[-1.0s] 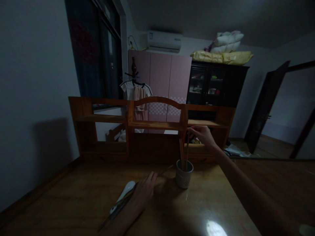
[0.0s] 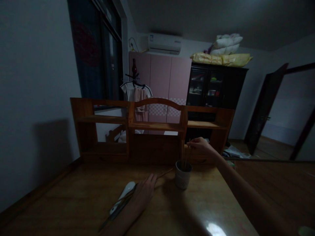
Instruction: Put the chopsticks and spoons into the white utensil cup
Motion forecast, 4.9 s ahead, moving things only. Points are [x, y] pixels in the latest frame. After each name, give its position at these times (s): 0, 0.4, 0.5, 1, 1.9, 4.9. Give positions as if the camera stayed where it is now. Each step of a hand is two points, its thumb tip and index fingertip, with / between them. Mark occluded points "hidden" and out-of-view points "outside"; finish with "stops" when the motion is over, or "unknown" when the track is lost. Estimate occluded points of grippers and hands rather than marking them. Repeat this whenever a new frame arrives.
dark brown wooden chopstick: [158, 177] [154, 170] [148, 165] [163, 190] [162, 192] [138, 197]
wooden chopstick: [188, 156] [198, 136] [197, 139] [174, 200] [168, 201] [162, 187]
left hand: [150, 184]/[156, 177] [147, 176]/[152, 168] [147, 170]/[151, 164] [165, 191]/[168, 189] [166, 196]/[168, 192] [147, 181]/[151, 184]
right hand: [186, 144]/[191, 148] [201, 118]/[203, 122] [199, 127]/[200, 131] [173, 177]/[175, 177] [168, 175]/[175, 177] [163, 169]/[163, 166]

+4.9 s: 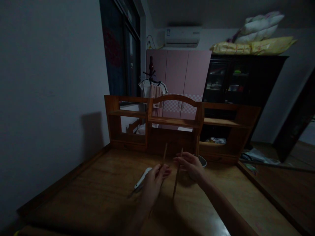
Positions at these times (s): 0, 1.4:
dark brown wooden chopstick: [159, 176] [166, 188]
wooden chopstick: [178, 173] [199, 189]
left hand: [166, 165]/[168, 168] [204, 197]/[200, 193]
right hand: [179, 158]/[179, 156] [203, 180]/[198, 172]

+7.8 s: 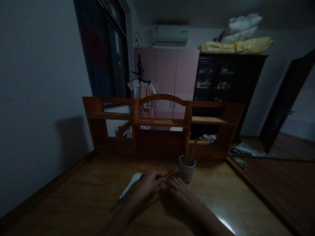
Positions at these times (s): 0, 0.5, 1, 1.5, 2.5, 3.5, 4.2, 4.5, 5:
dark brown wooden chopstick: [161, 178] [165, 169] [172, 173] [171, 172] [170, 171] [171, 170] [171, 169] [176, 160] [199, 147]
wooden chopstick: [168, 186] [175, 166] [173, 174] [172, 172] [172, 172] [172, 170] [172, 169] [178, 161] [200, 149]
left hand: [165, 178]/[163, 182] [171, 162]/[173, 161] [173, 176]/[176, 177] [173, 180]/[175, 177] [175, 182]/[176, 178] [173, 181]/[178, 176] [174, 179]/[177, 179] [169, 173]/[173, 170] [167, 171]/[171, 172]
right hand: [169, 193]/[168, 193] [178, 150]/[180, 151] [176, 165]/[177, 166] [171, 160]/[172, 161] [170, 155]/[172, 156] [171, 154]/[173, 156] [171, 155]/[173, 156] [185, 144]/[185, 146] [218, 134]/[217, 135]

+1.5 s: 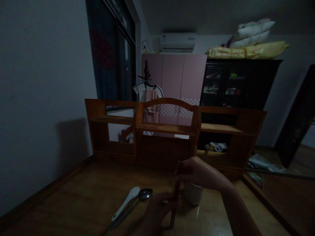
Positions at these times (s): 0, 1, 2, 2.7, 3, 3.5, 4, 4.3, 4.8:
dark brown wooden chopstick: [176, 193] [175, 194] [175, 192] [176, 191] [184, 183] [214, 165] [206, 172] [207, 175] [207, 175]
wooden chopstick: [177, 193] [176, 193] [177, 191] [177, 190] [185, 183] [214, 166] [207, 172] [207, 175] [208, 175]
left hand: [178, 204]/[180, 199] [180, 208]/[182, 202] [179, 206]/[184, 199] [179, 204]/[183, 204] [174, 195]/[178, 189] [170, 190]/[175, 191] [173, 193]/[177, 194] [173, 194]/[177, 195] [174, 196]/[178, 197]
right hand: [177, 179]/[178, 179] [176, 173]/[178, 173] [176, 171]/[179, 173] [177, 172]/[179, 173] [195, 159]/[195, 162] [240, 149]/[237, 150] [214, 155]/[217, 161] [214, 160]/[216, 164] [213, 160]/[214, 164]

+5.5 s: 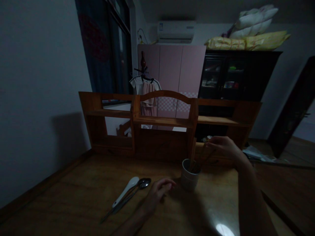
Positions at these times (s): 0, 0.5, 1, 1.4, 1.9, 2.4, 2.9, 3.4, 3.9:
left hand: [171, 184]/[175, 185] [171, 183]/[174, 184] [171, 184]/[175, 185] [171, 183]/[174, 185] [171, 184]/[175, 185] [171, 184]/[175, 185] [171, 184]/[175, 185] [169, 181]/[164, 191] [163, 182]/[162, 188]
right hand: [207, 143]/[208, 145] [206, 143]/[208, 143] [206, 143]/[205, 143] [208, 138]/[207, 139] [206, 139]/[204, 139] [205, 139]/[205, 139] [206, 138]/[205, 139] [242, 124]/[237, 125] [240, 123]/[238, 123]

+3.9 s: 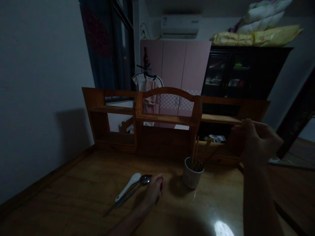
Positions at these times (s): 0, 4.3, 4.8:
left hand: [165, 179]/[164, 185] [165, 185]/[166, 189] [164, 186]/[165, 188]

